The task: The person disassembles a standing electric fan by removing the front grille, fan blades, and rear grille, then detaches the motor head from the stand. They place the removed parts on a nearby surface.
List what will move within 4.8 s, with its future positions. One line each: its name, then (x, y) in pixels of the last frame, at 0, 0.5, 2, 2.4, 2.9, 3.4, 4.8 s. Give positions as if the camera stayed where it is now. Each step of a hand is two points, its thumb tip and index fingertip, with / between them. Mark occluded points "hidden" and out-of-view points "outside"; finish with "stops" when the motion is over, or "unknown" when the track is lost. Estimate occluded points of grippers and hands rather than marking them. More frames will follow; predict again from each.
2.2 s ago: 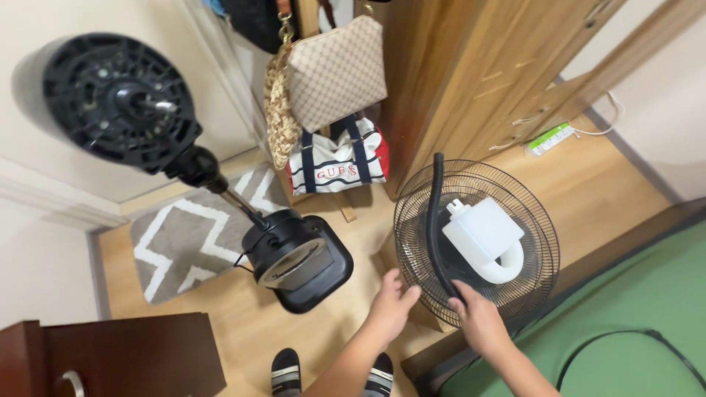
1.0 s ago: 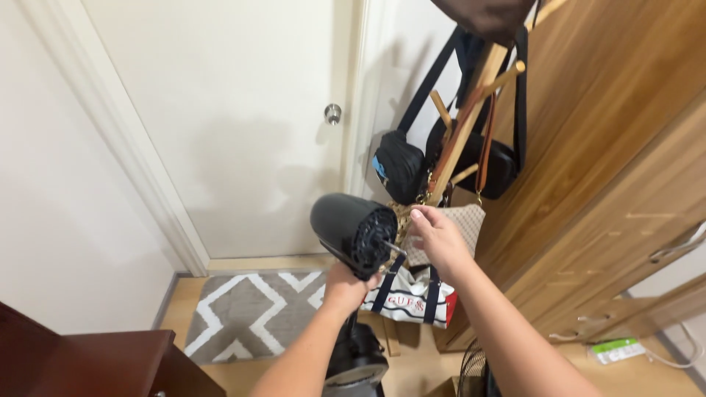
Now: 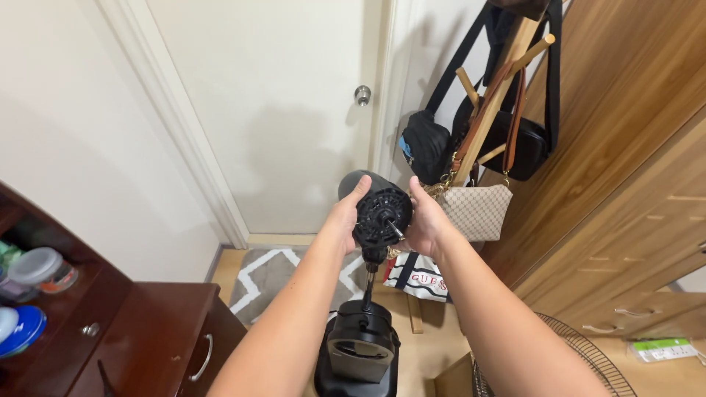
black fan stand with motor head: (373, 265) (372, 266) (367, 254) (373, 251) stops
left hand: (365, 180)/(379, 200) (364, 191)/(373, 196) (350, 178)/(345, 183) (361, 178)/(360, 186) (364, 192)/(354, 189) (353, 272)/(353, 279) (365, 290)/(341, 279)
right hand: (415, 180)/(389, 201) (399, 187)/(383, 199) (587, 236)/(592, 211) (567, 173)/(558, 152) (404, 210)/(407, 198) (519, 295)/(519, 296) outside

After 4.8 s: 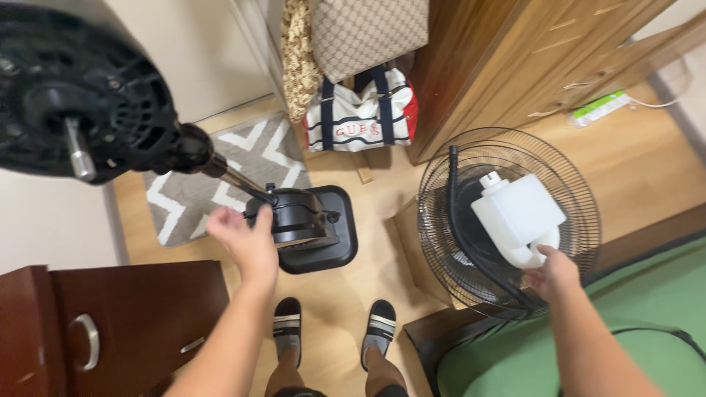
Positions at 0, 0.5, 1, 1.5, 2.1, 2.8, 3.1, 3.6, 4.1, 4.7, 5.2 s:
black fan stand with motor head: (215, 165) (200, 154) (201, 155) (159, 202) (197, 202) (297, 215) (296, 216) (300, 215) (292, 217) (290, 216) (212, 221)
white plastic water tank: (521, 216) (518, 207) (499, 211) (424, 173) (356, 195) (349, 227) (340, 221) (339, 221) (332, 212) (330, 222) hidden
left hand: (267, 211)/(228, 210) (222, 135)/(222, 148) (231, 143)/(222, 150) (196, 194)/(180, 192) (231, 201)/(222, 193) (282, 204)/(277, 209) (285, 207)/(280, 211) (288, 208)/(282, 212) (281, 213)/(275, 217) (275, 208)/(267, 211) (223, 228)/(211, 209)
right hand: (540, 248)/(539, 255) (532, 238)/(535, 244) (527, 239)/(528, 242) (459, 203)/(460, 200) (388, 212)/(388, 213) (363, 234)/(377, 226) (347, 231)/(364, 226) (345, 226)/(359, 218) (331, 219)/(333, 212) (341, 210)/(331, 219) (289, 226)/(296, 211)

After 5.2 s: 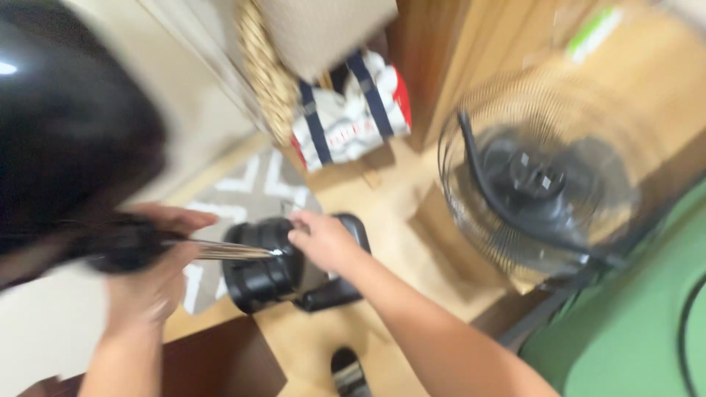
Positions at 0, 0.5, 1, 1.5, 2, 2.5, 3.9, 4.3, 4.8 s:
black fan stand with motor head: (182, 247) (242, 230) (296, 196) (298, 183) (289, 171) stops
curved black hose: (493, 204) (493, 204) (493, 204) (493, 204) (493, 204) (450, 223) (477, 209) (501, 200) (547, 190)
left hand: (201, 251)/(177, 226) (241, 216)/(237, 212) (304, 211)/(304, 183) (323, 212)/(269, 160) (310, 321)/(289, 267) (348, 348)/(329, 315) (402, 340)/(386, 313) (412, 337)/(398, 310) (451, 253)/(439, 256)
right hand: (290, 236)/(294, 216) (240, 263)/(240, 234) (221, 229)/(232, 189) (286, 241)/(298, 152) (477, 188)/(485, 143) (517, 256)/(523, 245) (531, 266)/(537, 259) (539, 266)/(547, 261) (561, 272)/(569, 269)

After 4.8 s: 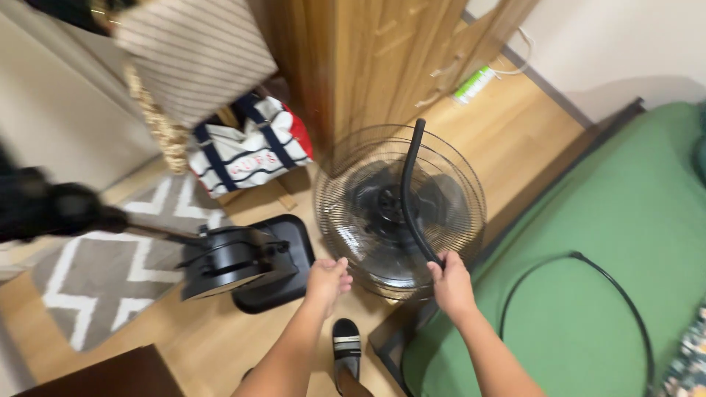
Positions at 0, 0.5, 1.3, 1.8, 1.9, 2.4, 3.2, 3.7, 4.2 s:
curved black hose: (406, 195) (428, 197) (493, 180) (420, 207) (421, 210) (428, 190) stops
wire fan grille with metal hub: (394, 205) (395, 203) (368, 228) (329, 249) (327, 248) (335, 232) (351, 210) (355, 180) (366, 179)
left hand: (344, 261)/(338, 264) (350, 258)/(352, 252) (302, 305)/(305, 292) (252, 353)/(257, 334) (252, 354)/(255, 334) (264, 337)/(265, 319) (285, 315)/(292, 298) (299, 270)/(305, 264) (308, 265)/(319, 255)
right hand: (431, 264)/(440, 260) (441, 267)/(449, 265) (478, 263)/(483, 262) (453, 260)/(440, 262) (452, 261)/(439, 264) (406, 227)/(416, 209) (398, 223)/(412, 206) (395, 212)/(409, 199) (391, 238)/(389, 203)

